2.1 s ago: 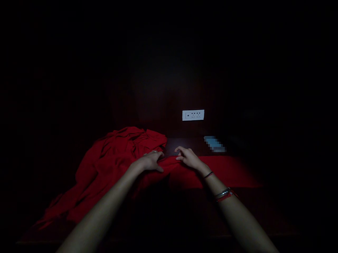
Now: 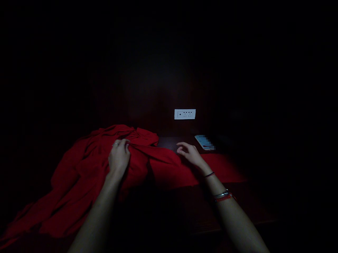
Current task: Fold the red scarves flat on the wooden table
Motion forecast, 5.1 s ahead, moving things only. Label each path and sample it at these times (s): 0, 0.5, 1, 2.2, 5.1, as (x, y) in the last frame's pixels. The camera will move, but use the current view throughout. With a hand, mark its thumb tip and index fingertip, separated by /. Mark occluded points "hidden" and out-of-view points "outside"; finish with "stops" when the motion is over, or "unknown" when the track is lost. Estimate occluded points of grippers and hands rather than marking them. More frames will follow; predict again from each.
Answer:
red scarf: (156, 166) (167, 170) (170, 170) (175, 161) (187, 168)
left hand: (126, 145)/(128, 143) (160, 159)/(159, 152) (163, 161)/(162, 161) (177, 145)/(177, 145) (189, 149)/(190, 151)
right hand: (178, 151)/(177, 145) (183, 158)/(182, 152) (188, 164)/(187, 159) (194, 173)/(190, 172) (220, 176)/(212, 159)

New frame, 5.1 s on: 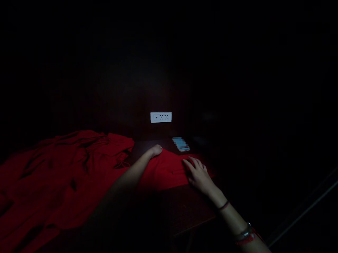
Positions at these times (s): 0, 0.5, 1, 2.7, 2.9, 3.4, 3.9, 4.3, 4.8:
red scarf: (161, 171) (153, 159) (164, 174) (172, 172) (171, 172) (171, 172) (174, 168) stops
left hand: (164, 151)/(165, 153) (162, 139)/(165, 141) (175, 155)/(168, 163) (183, 152)/(182, 144) (177, 156)/(178, 149) (181, 158)/(179, 153) unknown
right hand: (192, 175)/(184, 159) (197, 156)/(194, 154) (200, 169)/(203, 165) (203, 179)/(195, 167) (198, 174)/(193, 171) (198, 173)/(195, 161) (203, 159)/(203, 157) (198, 165)/(202, 160) (204, 168)/(203, 160)

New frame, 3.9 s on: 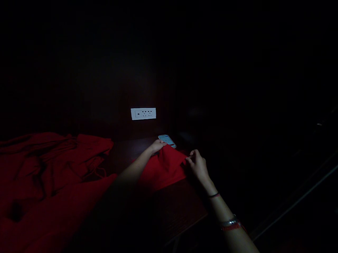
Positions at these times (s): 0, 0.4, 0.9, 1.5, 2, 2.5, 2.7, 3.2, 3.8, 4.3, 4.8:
red scarf: (157, 169) (158, 171) (158, 171) (151, 177) (150, 177) (145, 172) (144, 173) (144, 171) (145, 169) (142, 178) (141, 170)
right hand: (189, 158)/(188, 155) (184, 163)/(187, 158) (190, 167)/(189, 158) (173, 170)/(174, 156) (192, 162)/(187, 157) (192, 155)/(188, 151) (190, 160)/(185, 157) (193, 169)/(187, 161) (196, 174)/(187, 170) (172, 154)/(168, 154) (181, 146)/(179, 147)

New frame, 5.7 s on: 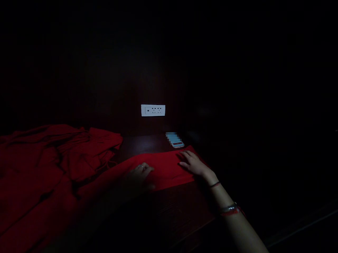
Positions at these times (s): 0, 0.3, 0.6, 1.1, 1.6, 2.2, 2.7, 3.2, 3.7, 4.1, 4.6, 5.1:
red scarf: (154, 169) (152, 171) (148, 176) (148, 176) (145, 174) (145, 175) (145, 177) (144, 178) (144, 177) (144, 182) stops
left hand: (153, 182)/(155, 169) (140, 184)/(151, 179) (125, 199)/(144, 196) (141, 190)/(141, 185) (144, 211)/(152, 187) (148, 194)/(145, 198) (148, 199)/(148, 196) (145, 192)/(145, 192) (144, 193)/(147, 193) (136, 207)/(148, 205) (139, 202)/(160, 191) (154, 208)/(158, 204)
right hand: (180, 163)/(179, 152) (182, 167)/(183, 158) (179, 167)/(182, 158) (167, 175)/(172, 163) (186, 148)/(186, 148) (186, 149)/(187, 145) (197, 169)/(196, 152) (205, 169)/(203, 157) (206, 165)/(205, 156) (211, 182)/(206, 176) (195, 198)/(189, 183) (203, 192)/(198, 190)

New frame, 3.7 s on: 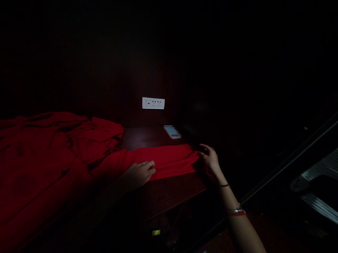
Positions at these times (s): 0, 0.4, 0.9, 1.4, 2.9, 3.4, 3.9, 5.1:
left hand: (149, 173)/(151, 173) (144, 183)/(153, 181) (145, 179)/(163, 171) (158, 183)/(161, 182) (151, 181)/(154, 182) (153, 180)/(154, 181) unknown
right hand: (200, 152)/(200, 145) (204, 165)/(199, 161) (191, 176)/(186, 166) (197, 172)/(193, 171) (204, 188)/(198, 184) (199, 184)/(196, 183) (198, 172)/(195, 172) (180, 162)/(177, 155)

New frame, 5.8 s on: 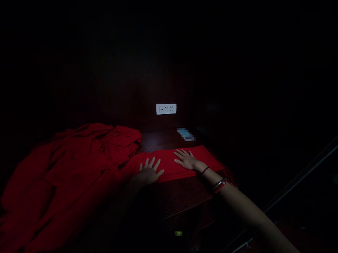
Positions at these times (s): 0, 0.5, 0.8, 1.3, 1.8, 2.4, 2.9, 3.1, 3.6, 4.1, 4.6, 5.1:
red scarf: (161, 165) (161, 165) (161, 165) (147, 162) (150, 162) (150, 162) stops
left hand: (163, 170)/(159, 160) (143, 160)/(137, 152) (140, 162)/(136, 152) (141, 153)/(142, 153) (139, 153)/(139, 153) (140, 153)/(140, 154) (141, 154)/(142, 151) (141, 152)/(141, 153) (143, 152)/(143, 154) (145, 154)/(145, 156) stops
right hand: (174, 160)/(174, 152) (166, 155)/(168, 148) (169, 155)/(169, 148) (153, 156)/(149, 150) (156, 154)/(153, 150) (157, 153)/(152, 148) (158, 151)/(154, 148) (157, 151)/(156, 152) (156, 152)/(155, 151) (153, 154)/(152, 154) (154, 153)/(152, 153) (156, 151)/(154, 152)

